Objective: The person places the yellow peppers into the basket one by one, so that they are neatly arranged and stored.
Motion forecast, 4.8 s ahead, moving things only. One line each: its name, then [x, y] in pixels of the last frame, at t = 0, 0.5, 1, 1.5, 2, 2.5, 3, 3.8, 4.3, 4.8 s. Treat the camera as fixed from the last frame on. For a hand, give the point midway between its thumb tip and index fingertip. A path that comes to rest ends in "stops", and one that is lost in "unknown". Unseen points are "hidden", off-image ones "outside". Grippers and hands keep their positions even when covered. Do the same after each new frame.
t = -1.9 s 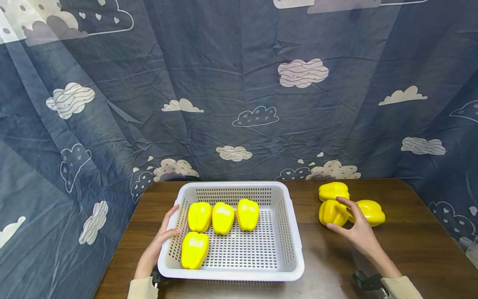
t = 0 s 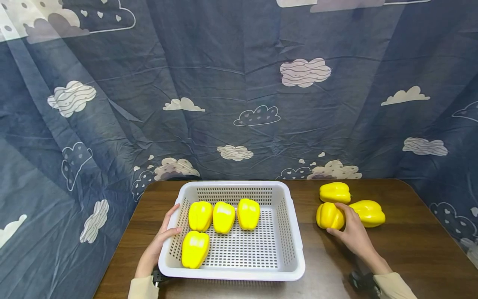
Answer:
yellow bell pepper: [330, 216] [330, 217] [330, 214] [324, 211] [315, 210] [302, 210] [290, 214] [265, 220] [251, 225] [238, 233]
right hand: [337, 215] [337, 216] [338, 214] [331, 210] [324, 208] [312, 210] [299, 212] [273, 219] [260, 225] [246, 232]

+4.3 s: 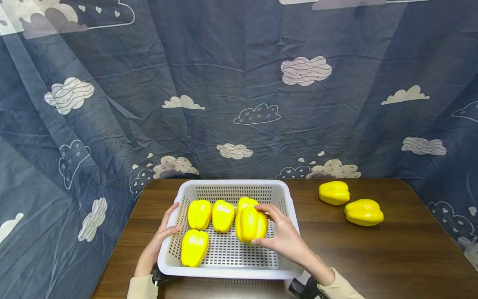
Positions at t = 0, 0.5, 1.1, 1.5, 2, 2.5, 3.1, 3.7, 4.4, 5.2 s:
yellow bell pepper: [251, 224] [238, 232] [223, 243] [219, 247] [218, 249] stops
right hand: [259, 224] [245, 231] [231, 240] [227, 243] [225, 246] [227, 244] [241, 236] [260, 229] [286, 217] [311, 212]

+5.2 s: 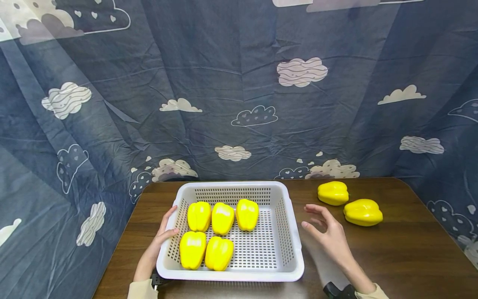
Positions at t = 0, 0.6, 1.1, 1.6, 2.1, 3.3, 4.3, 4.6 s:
yellow bell pepper: [363, 213] [363, 213] [363, 213] [363, 213] [363, 213] [362, 212] [343, 215] [338, 215]
right hand: [310, 213] [326, 212] [342, 211] [354, 210] [362, 211] [371, 211] [349, 214] [344, 214]

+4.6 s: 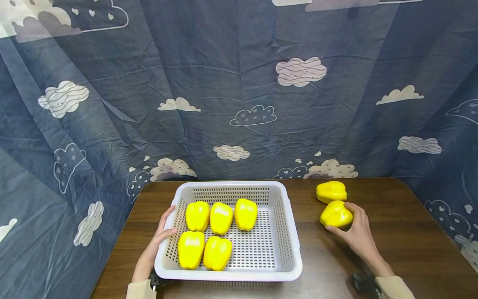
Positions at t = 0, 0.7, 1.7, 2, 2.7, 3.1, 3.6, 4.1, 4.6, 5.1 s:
yellow bell pepper: [337, 215] [329, 214] [328, 212] [323, 211] [309, 212] [297, 217] [277, 229] [266, 239] [255, 246] [248, 248]
right hand: [342, 214] [336, 213] [332, 211] [329, 210] [314, 211] [303, 216] [282, 228] [270, 238] [260, 244] [255, 246]

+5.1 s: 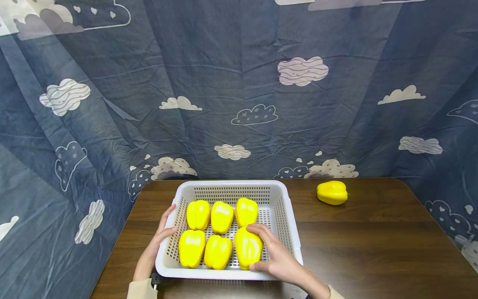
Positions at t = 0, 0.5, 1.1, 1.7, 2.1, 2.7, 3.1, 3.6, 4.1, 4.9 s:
right hand: [255, 245] [255, 245] [253, 246] [254, 244] [258, 242] [277, 226] [294, 214] [312, 207] [327, 203] [339, 198]

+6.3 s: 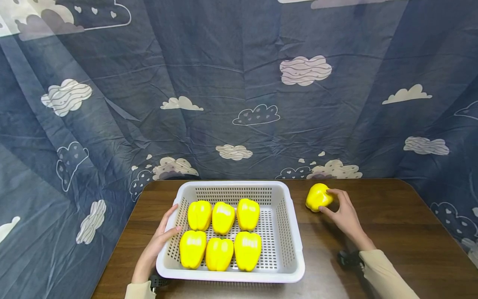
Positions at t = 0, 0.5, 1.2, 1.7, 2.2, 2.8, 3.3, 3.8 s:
yellow bell pepper: [319, 197] [315, 196] [313, 196] [314, 197] [313, 194] [302, 199] [291, 207] [280, 218]
right hand: [330, 198] [323, 196] [321, 195] [322, 196] [322, 194] [312, 199] [301, 207] [288, 217]

